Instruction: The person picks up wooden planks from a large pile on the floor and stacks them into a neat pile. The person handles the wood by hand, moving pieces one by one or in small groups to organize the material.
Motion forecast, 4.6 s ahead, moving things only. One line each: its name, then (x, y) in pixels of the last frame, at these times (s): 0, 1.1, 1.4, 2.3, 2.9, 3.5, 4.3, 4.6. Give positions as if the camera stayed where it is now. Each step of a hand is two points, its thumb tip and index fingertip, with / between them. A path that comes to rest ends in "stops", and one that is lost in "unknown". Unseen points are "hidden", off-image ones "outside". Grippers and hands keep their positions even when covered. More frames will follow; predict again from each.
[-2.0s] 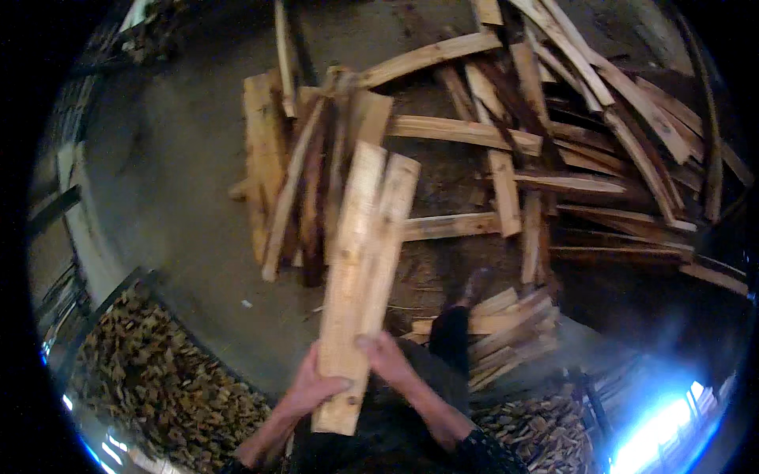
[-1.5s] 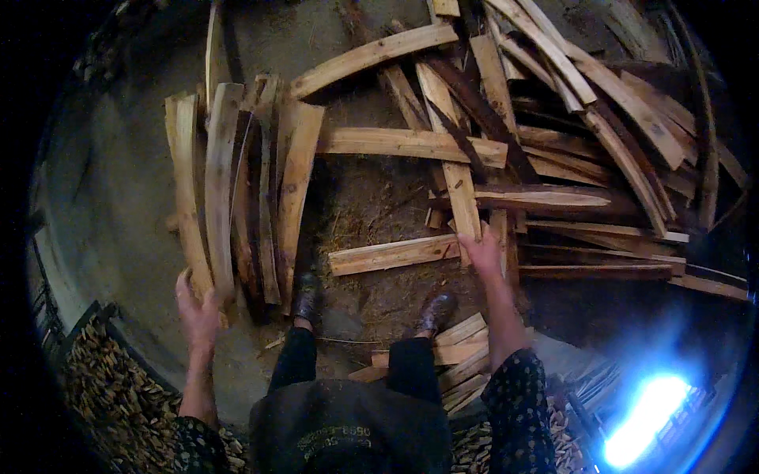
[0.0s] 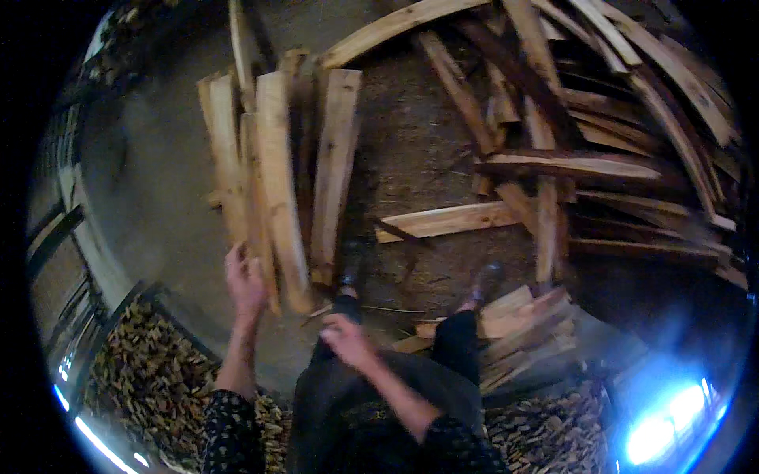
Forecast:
wide plank with a dark knot: (448, 220) (483, 249) (486, 278) (452, 301) (264, 302) (244, 175) (230, 180) (230, 180)
narrow tan plank: (546, 201) (564, 200) (561, 200) (515, 343) (343, 100) (300, 178) (300, 178) hidden
bark-edged slab with a pale stripe: (569, 167) (569, 167) (569, 167) (569, 167) (569, 167) (569, 167) (417, 241) (238, 205)
left hand: (253, 259)/(243, 243) (440, 285)/(431, 271) (432, 347)/(427, 335) (390, 378)/(381, 356) (322, 389)/(315, 371) (274, 274)/(275, 266) (377, 348)/(363, 283) (315, 333)/(303, 308)
right hand: (327, 334)/(327, 320) (555, 268)/(572, 237) (553, 265)/(557, 249) (478, 413)/(476, 410) (418, 227)/(422, 186) (422, 306)/(428, 288) (410, 280)/(412, 276) (458, 270)/(476, 243)

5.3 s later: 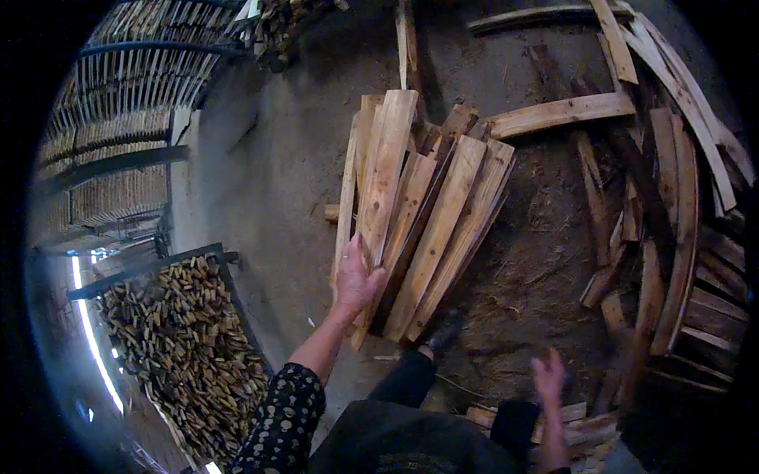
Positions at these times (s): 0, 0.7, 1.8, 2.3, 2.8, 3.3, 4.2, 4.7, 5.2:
orange-tan plank: hidden hidden (632, 288) (643, 330) (691, 302) (539, 375) (471, 440) (402, 323) (401, 238)
rough splintered planks: hidden hidden (612, 317) (617, 374) (607, 261) (481, 348) (452, 406) (350, 298) (361, 223)
left hand: (379, 268)/(357, 235) (485, 427)/(504, 403) (616, 352)/(604, 339) (612, 408)/(612, 381) (618, 296)/(610, 276) (460, 259)/(471, 269) (450, 460)/(460, 435) (369, 409)/(357, 350) (338, 294)/(338, 276)
right hand: (536, 363)/(548, 347) (567, 428)/(593, 408) (625, 346)/(634, 331) (620, 412)/(627, 391) (661, 393)/(664, 371) (541, 443)/(536, 402) (467, 465)/(482, 446) (384, 395)/(402, 365) (369, 319)/(394, 301)

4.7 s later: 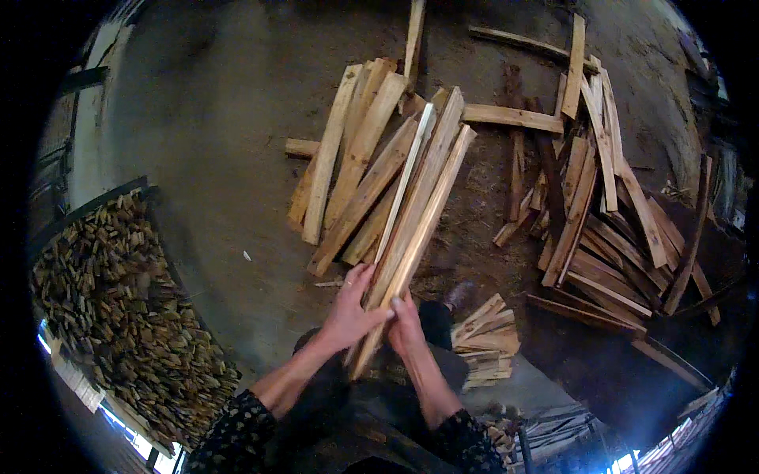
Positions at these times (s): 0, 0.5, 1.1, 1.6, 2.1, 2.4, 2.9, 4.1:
orange-tan plank: (421, 243) (378, 181) (381, 167) hidden hidden hidden hidden hidden
rough splintered planks: (406, 225) (356, 165) (350, 153) hidden hidden hidden hidden hidden
pale knotty plank: hidden hidden (573, 202) (573, 202) (581, 222) (549, 182) (368, 178) hidden
thin bark-edged plank: hidden hidden hidden (554, 220) (541, 239) (567, 274) (444, 24) (444, 24)
bunch of long pale planks: hidden hidden (595, 140) (595, 140) (595, 140) (595, 140) (595, 140) (569, 181)
left hand: (386, 311)/(370, 266) (319, 224)/(313, 207) (353, 231)/(343, 202) (509, 237)/(498, 223) (561, 266)/(549, 262) (506, 277)/(498, 258) (331, 238)/(325, 215) (561, 246)/(547, 239)
right hand: (391, 299)/(391, 278) (340, 245)/(355, 231) (467, 285)/(472, 277) (540, 268)/(546, 271) (537, 296)/(527, 290) (530, 374)/(522, 366) (486, 190)/(489, 172) (549, 266)/(543, 254)

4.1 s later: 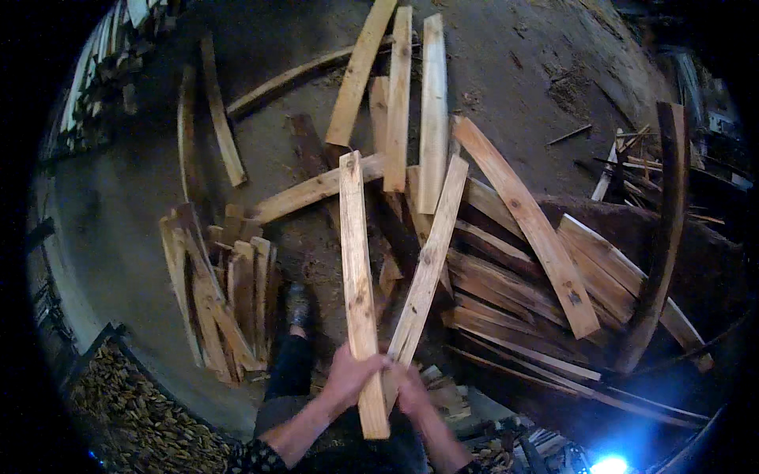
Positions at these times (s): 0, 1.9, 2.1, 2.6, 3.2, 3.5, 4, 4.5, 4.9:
bunch of long pale planks: (359, 290) (357, 246) (276, 229) (242, 233) (167, 309) (170, 329) (184, 302) hidden hidden
broad knotty plank: (314, 190) (314, 190) (314, 190) (314, 190) (314, 190) (311, 198) (350, 313) (187, 322) (190, 313)
left hand: (386, 359)/(378, 344) (353, 320)/(350, 283) (286, 331)/(269, 268) (215, 223)/(189, 189) (182, 346)/(203, 345) (181, 357)/(213, 357) (213, 350)/(196, 338) (197, 361)/(201, 345) (201, 345)/(194, 334)
right hand: (382, 376)/(384, 355) (361, 345)/(371, 325) (275, 341)/(288, 311) (254, 335)/(269, 295) (348, 215)/(338, 178) (371, 190)/(358, 164) (399, 377)/(398, 357) (304, 248)/(311, 222) (369, 132)/(390, 116)

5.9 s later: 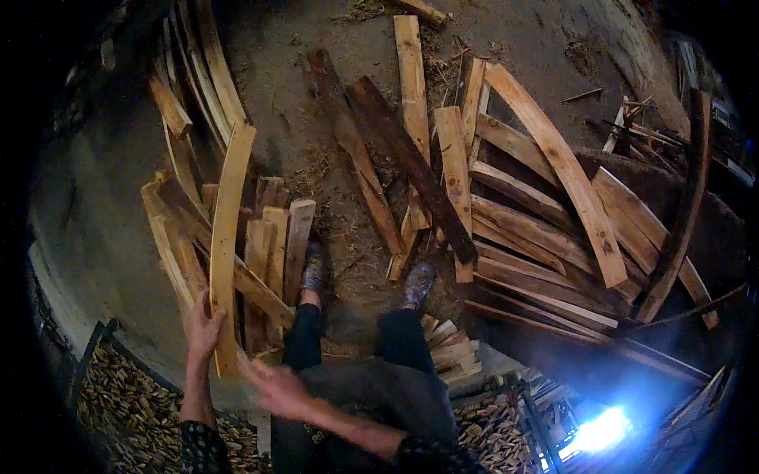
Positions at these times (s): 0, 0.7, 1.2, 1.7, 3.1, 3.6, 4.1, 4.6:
flat yellowish plank: (225, 243) (241, 277) hidden hidden hidden hidden hidden hidden
bunch of dark bark slabs and pale planks: (412, 166) (392, 164) (374, 138) (383, 141) (367, 300) (245, 339) (229, 285) (222, 272)
left hand: (219, 312)/(210, 292) (320, 272)/(305, 253) (360, 199)/(367, 201) (381, 211)/(368, 204) (383, 346)/(373, 312) (264, 458)/(235, 379) (217, 369)/(208, 356) (230, 333)/(225, 314)
right hand: (271, 394)/(256, 364) (437, 254)/(451, 241) (403, 204)/(422, 187) (393, 222)/(404, 204) (386, 301)/(390, 280) (272, 427)/(285, 380) (253, 380)/(260, 345) (558, 237)/(586, 204)

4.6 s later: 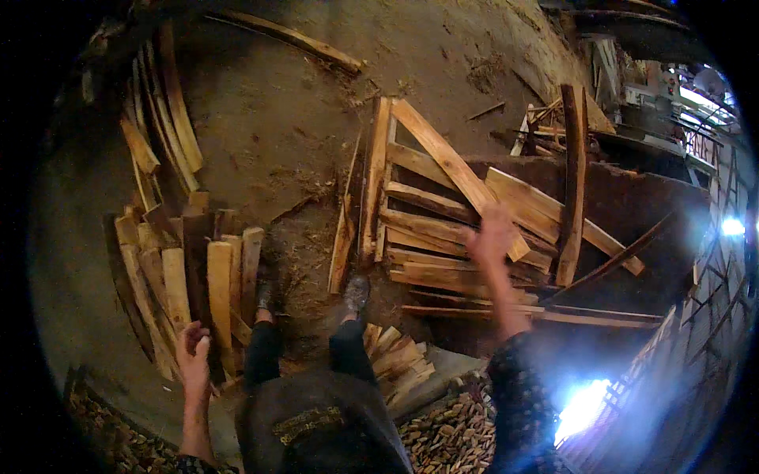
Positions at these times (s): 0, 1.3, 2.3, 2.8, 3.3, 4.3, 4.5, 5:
bunch of pointed bark-edged planks: (362, 196) (362, 196) (370, 246) (316, 288) (215, 285) (410, 352) (410, 352) hidden
straight whitish plank: (387, 190) (387, 190) (396, 252) (389, 282) (325, 310) (549, 326) (522, 330) (515, 346)
left hand: (205, 339)/(199, 323) (314, 283)/(299, 270) (356, 324)/(344, 306) (323, 380)/(318, 355) (223, 375)/(196, 357) (496, 331)/(488, 324) (499, 337)/(489, 329) (494, 349)/(483, 339)
right hand: (467, 233)/(485, 204) (368, 273)/(383, 257) (380, 314)/(363, 306) (395, 353)/(376, 352) (362, 398)/(357, 381) (498, 398)/(486, 394) (482, 408)/(467, 404) (489, 407)/(475, 401)

